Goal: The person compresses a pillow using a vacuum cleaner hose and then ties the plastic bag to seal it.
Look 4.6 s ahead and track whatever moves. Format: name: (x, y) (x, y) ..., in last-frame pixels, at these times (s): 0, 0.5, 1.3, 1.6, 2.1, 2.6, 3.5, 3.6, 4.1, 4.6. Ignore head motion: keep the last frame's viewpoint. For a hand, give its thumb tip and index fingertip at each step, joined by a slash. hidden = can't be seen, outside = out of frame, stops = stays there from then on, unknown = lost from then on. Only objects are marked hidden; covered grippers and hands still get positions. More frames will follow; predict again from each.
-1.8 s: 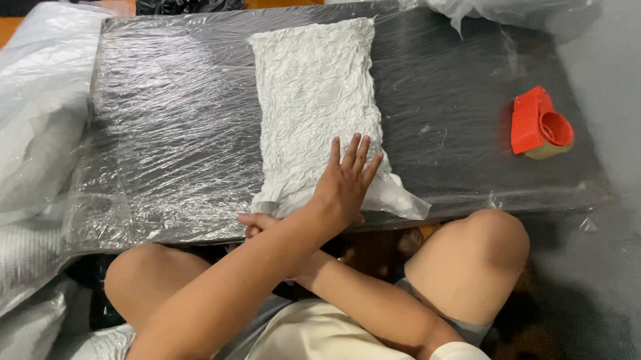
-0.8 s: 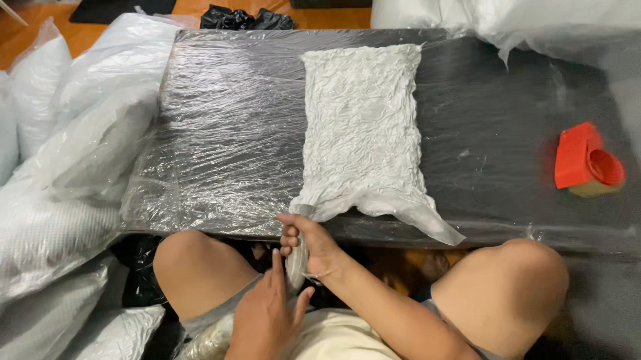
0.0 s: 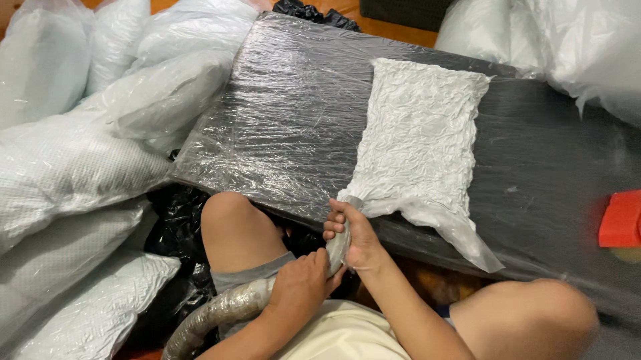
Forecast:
white pillow in clear plastic bag: (421, 142) (419, 142) (382, 149) (373, 178) (375, 192) (350, 200) (358, 199) (356, 200) (355, 198) (397, 157)
grey vacuum hose with nozzle: (245, 298) (244, 298) (239, 304) (240, 304) (239, 314) (131, 330) (224, 298) stops
left hand: (344, 268)/(321, 267) (343, 271)/(321, 268) (332, 280)/(312, 268) (331, 282)/(309, 269) (321, 299)/(300, 272) (161, 230)/(140, 235) (149, 321)/(149, 318) outside outside outside
right hand: (330, 201)/(342, 211) (332, 198)/(342, 211) (335, 195)/(339, 210) (335, 196)/(337, 210) (346, 189)/(350, 205) (327, 193)/(340, 214) (336, 192)/(350, 215) (335, 192)/(348, 214) (330, 194)/(344, 218) (327, 214)/(340, 229)

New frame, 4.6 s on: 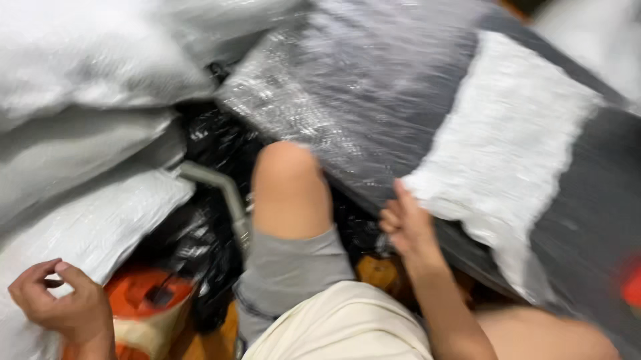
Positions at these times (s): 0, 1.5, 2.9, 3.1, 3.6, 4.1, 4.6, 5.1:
white pillow in clear plastic bag: (509, 145) (507, 138) (582, 64) (557, 50) (443, 123) (440, 123) (447, 138) (431, 137)
left hand: (64, 265)/(61, 262) (479, 227)/(512, 194) (572, 69)/(533, 97) outside/(616, 63) (531, 244)/(556, 222) (489, 265)/(529, 239) (528, 272)/(524, 260) (514, 249)/(507, 253)
right hand: (397, 182)/(407, 202) (443, 248)/(426, 251) (562, 193)/(563, 198) outside (517, 251)/(509, 253) (513, 259)/(517, 258) (524, 261)/(532, 252) (522, 264)/(528, 258)

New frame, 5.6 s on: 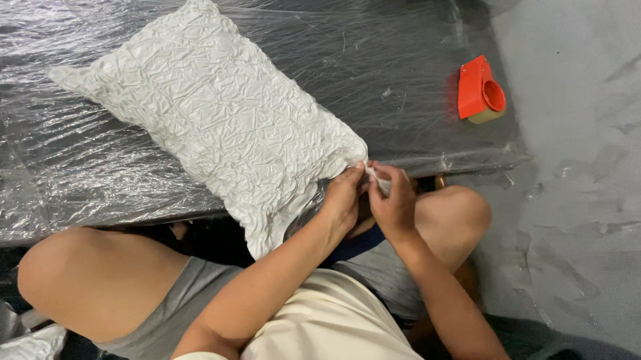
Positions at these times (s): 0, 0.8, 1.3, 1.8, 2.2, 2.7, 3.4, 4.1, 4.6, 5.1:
white pillow in clear plastic bag: (220, 122) (234, 124) (261, 136) (295, 148) (304, 148) (314, 143) (310, 140) (233, 124) (245, 145) (254, 151)
strip of clear tape: hidden hidden hidden hidden hidden hidden (531, 278) (515, 227) (355, 232) (350, 229)
left hand: (365, 161)/(373, 164) (375, 168)/(376, 173) (362, 175)/(370, 176) (364, 175)/(367, 178) (364, 177)/(368, 177) (367, 178)/(372, 178) (363, 178)/(369, 180) (352, 205)/(358, 205) (348, 231)/(352, 232) (349, 231)/(353, 233)
right hand: (374, 180)/(380, 169) (375, 185)/(371, 180) (375, 202)/(375, 185) (522, 212)/(525, 210) (598, 303)/(607, 309) (524, 270)/(539, 276) (512, 260)/(515, 263) (509, 232)/(525, 212) (355, 241)/(354, 221) (341, 231)/(344, 226)

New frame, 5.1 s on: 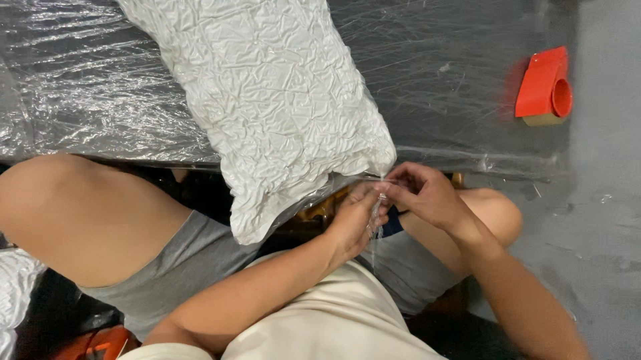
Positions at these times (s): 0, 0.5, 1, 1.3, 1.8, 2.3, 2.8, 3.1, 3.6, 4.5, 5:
white pillow in clear plastic bag: (275, 95) (274, 95) (274, 93) (274, 95) (276, 96) (259, 95) (262, 93) (268, 93) (264, 97) (270, 86) (267, 93)
strip of clear tape: (387, 185) (387, 184) (390, 181) (395, 180) (399, 180) (395, 159) (390, 164) (385, 173) hidden hidden (372, 188)
left hand: (382, 187)/(387, 189) (383, 186)/(387, 191) (382, 191)/(384, 190) (381, 192)/(385, 189) (377, 175)/(382, 187) (380, 155)/(387, 166) (387, 163)/(389, 173) (385, 171)/(385, 185) (379, 180)/(385, 188) (382, 199)/(387, 201) (380, 190)/(385, 190)
right hand: (378, 187)/(379, 181) (382, 185)/(389, 181) (382, 184)/(390, 181) (387, 183)/(395, 180) (387, 183)/(394, 182) (392, 158)/(392, 156) (386, 169)/(377, 164) (375, 177)/(368, 169) (363, 181)/(358, 178) (350, 196)/(364, 186) (384, 182)/(377, 185)

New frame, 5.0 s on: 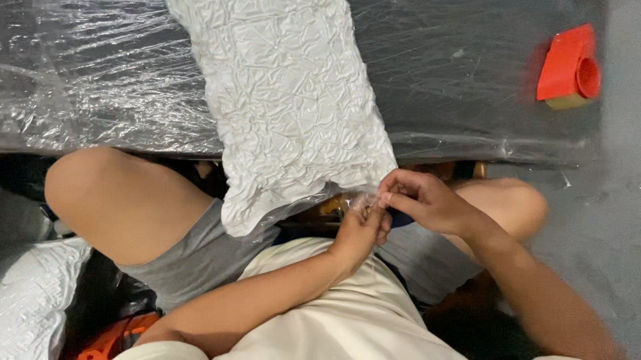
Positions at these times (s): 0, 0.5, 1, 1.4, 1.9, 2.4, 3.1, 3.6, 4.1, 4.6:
strip of clear tape: (371, 200) (403, 199) (409, 201) (400, 212) (387, 200) (382, 202) hidden hidden hidden hidden
left hand: (381, 206)/(387, 207) (388, 209)/(389, 202) (385, 194)/(384, 199) (380, 196)/(376, 202) (380, 196)/(379, 203) (372, 216)/(370, 207) (401, 195)/(386, 196) (374, 197)/(370, 205) (397, 194)/(378, 205) (393, 182)/(387, 196)
right hand: (383, 197)/(377, 198) (421, 202)/(415, 197) (408, 203)/(404, 202) (436, 208)/(429, 201) (388, 202)/(390, 196) (382, 204)/(387, 195) (385, 212)/(386, 207) (381, 203)/(395, 218) (385, 200)/(395, 212) (376, 209)/(386, 203)

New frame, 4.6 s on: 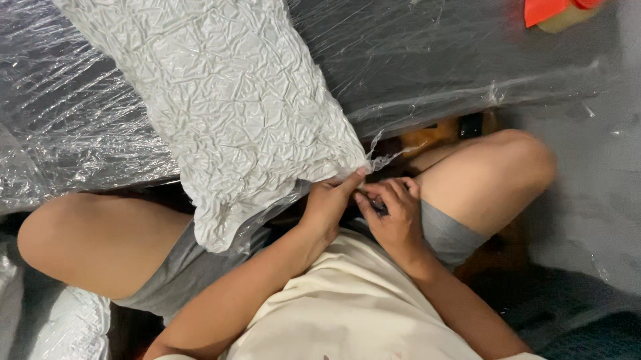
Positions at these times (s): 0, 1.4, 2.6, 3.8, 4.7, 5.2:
white pillow in clear plastic bag: (225, 100) (242, 112) (233, 96) (173, 86) (161, 112) (176, 122)
strip of clear tape: hidden hidden hidden hidden (249, 239) (288, 212)
left hand: (369, 164)/(368, 178) (347, 197)/(352, 202) (312, 207)/(309, 209) (259, 211)/(258, 211) (273, 213)/(270, 207) (278, 220)/(275, 211)
right hand: (355, 196)/(364, 187) (359, 200)/(359, 192) (337, 202)/(322, 207) (276, 210)/(291, 205) (265, 240)/(255, 244) (308, 209)/(300, 206)

